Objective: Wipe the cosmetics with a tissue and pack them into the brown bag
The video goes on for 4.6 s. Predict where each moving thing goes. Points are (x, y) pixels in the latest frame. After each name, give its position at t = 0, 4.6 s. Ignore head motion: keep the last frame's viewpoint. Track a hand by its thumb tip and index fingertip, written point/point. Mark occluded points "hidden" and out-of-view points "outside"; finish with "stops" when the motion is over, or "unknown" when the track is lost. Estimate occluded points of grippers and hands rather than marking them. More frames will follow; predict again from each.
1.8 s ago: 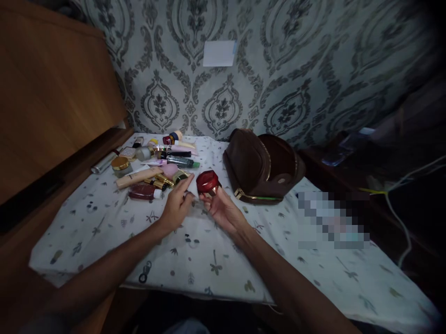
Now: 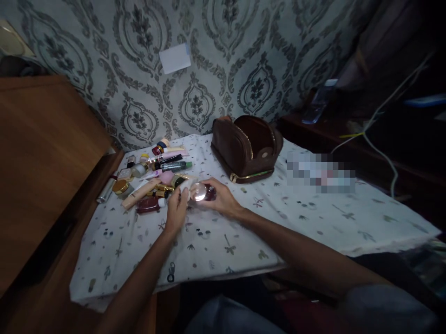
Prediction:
left hand: (190, 189)/(193, 185) (181, 188)/(183, 187)
right hand: (197, 201)/(200, 186) (199, 195)/(173, 201)

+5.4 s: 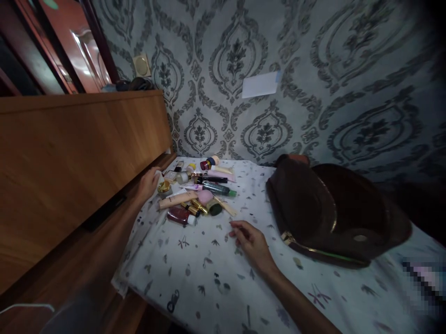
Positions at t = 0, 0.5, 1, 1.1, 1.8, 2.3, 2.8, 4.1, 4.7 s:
white tissue: (160, 178) (180, 199) (217, 238) (222, 240) (237, 256) (233, 236) (222, 236) (220, 239) (223, 243)
frosted jar with gold lid: (164, 189) (169, 188) (257, 264) (261, 269) (271, 275) (256, 260) (253, 258) (254, 250) (254, 262)
left hand: (160, 176)/(162, 171) (171, 186)/(169, 182) (224, 244)/(229, 228) (229, 251)/(235, 235) (228, 256)/(245, 242) (234, 234)/(239, 232) (222, 234)/(228, 227) (222, 230)/(223, 232) (225, 232)/(227, 224)
right hand: (234, 228)/(229, 225) (234, 232)/(227, 228) (212, 260)/(218, 223) (213, 261)/(219, 227) (228, 266)/(228, 243) (226, 261)/(229, 237) (226, 259)/(230, 233) (229, 250)/(236, 228) (233, 253)/(231, 228)

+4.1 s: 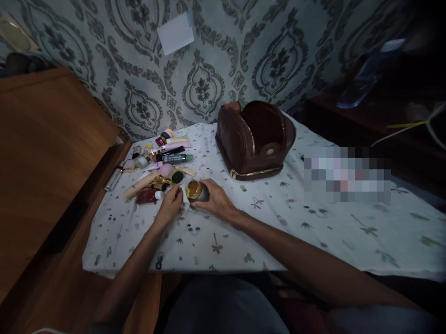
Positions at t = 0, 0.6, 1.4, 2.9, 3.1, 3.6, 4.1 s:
white tissue: (184, 199) (185, 200) (187, 206) (192, 207) (196, 208) (191, 204) (184, 200)
left hand: (183, 191)/(186, 192) (182, 191)/(184, 184) (182, 211)/(189, 197) (194, 200)/(192, 195) (194, 200)/(186, 196) (187, 195)/(183, 190) (181, 194)/(184, 187)
right hand: (193, 203)/(194, 184) (192, 203)/(188, 185) (197, 203)/(191, 187) (199, 198)/(205, 182) (198, 199)/(204, 184) (202, 199)/(198, 188) (198, 197)/(203, 183)

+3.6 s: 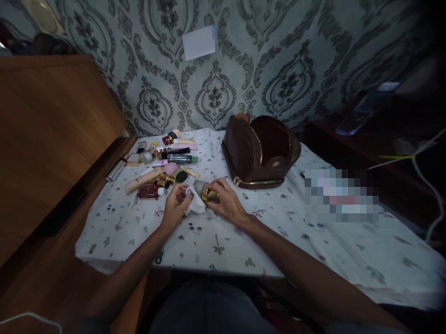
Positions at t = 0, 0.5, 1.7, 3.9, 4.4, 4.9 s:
white tissue: (195, 203) (189, 198) (190, 199) (206, 201) (212, 195) (208, 196)
left hand: (193, 193)/(188, 189) (186, 192)/(190, 185) (192, 192)/(195, 186) (212, 190)/(208, 185) (218, 189)/(215, 186) (215, 188)/(213, 186)
right hand: (206, 200)/(204, 189) (204, 197)/(209, 184) (201, 204)/(204, 187) (248, 140)/(251, 138) (257, 119)/(257, 124) (283, 130)/(270, 140)

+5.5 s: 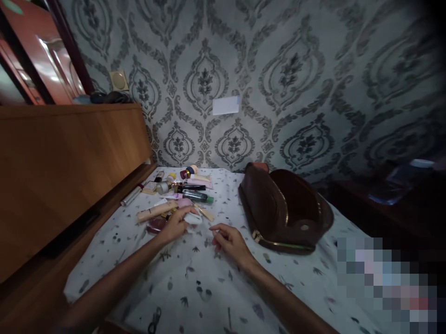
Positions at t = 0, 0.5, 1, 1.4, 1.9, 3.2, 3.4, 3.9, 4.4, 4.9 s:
white tissue: (192, 219) (197, 224) (201, 229) (206, 233) (202, 242) (211, 244) (207, 244) (203, 242) (211, 245) (205, 244)
frosted jar with gold lid: (163, 187) (164, 186) (163, 182) (218, 237) (218, 243) (215, 253) (210, 254) (213, 247) (220, 249) (218, 242)
left hand: (191, 223)/(199, 217) (168, 193)/(161, 182) (170, 190)/(164, 180) (216, 253)/(211, 223) (207, 236)/(212, 231) (216, 250)/(214, 237) (214, 242)/(207, 246) (204, 242)/(207, 234) (206, 260)/(216, 239) (205, 249)/(209, 230)
right hand: (212, 233)/(209, 232) (207, 237)/(204, 238) (206, 237)/(203, 236) (210, 246)/(212, 225) (208, 256)/(214, 230) (204, 262)/(207, 242) (202, 265)/(206, 242) (203, 261)/(210, 237) (207, 257)/(211, 239) (210, 255)/(213, 231)

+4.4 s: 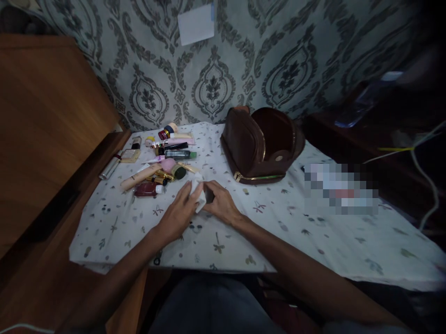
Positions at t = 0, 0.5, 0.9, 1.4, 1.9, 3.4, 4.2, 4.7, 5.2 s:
white tissue: (198, 192) (193, 192) (188, 192) (199, 186) (197, 183) (189, 190) (195, 188) (194, 187) (191, 185)
left hand: (195, 204)/(202, 185) (193, 196)/(195, 180) (187, 195)/(189, 186) (192, 191)/(204, 184) (190, 184)/(198, 180) (185, 204)/(191, 188) (186, 204)/(196, 187) (183, 204)/(196, 186) (183, 201)/(195, 183)
right hand: (196, 202)/(198, 187) (198, 200)/(199, 180) (198, 200)/(199, 181) (197, 202)/(198, 181) (197, 203)/(204, 174) (202, 200)/(199, 181) (204, 198)/(203, 182) (204, 200)/(203, 182) (204, 192)/(208, 187)

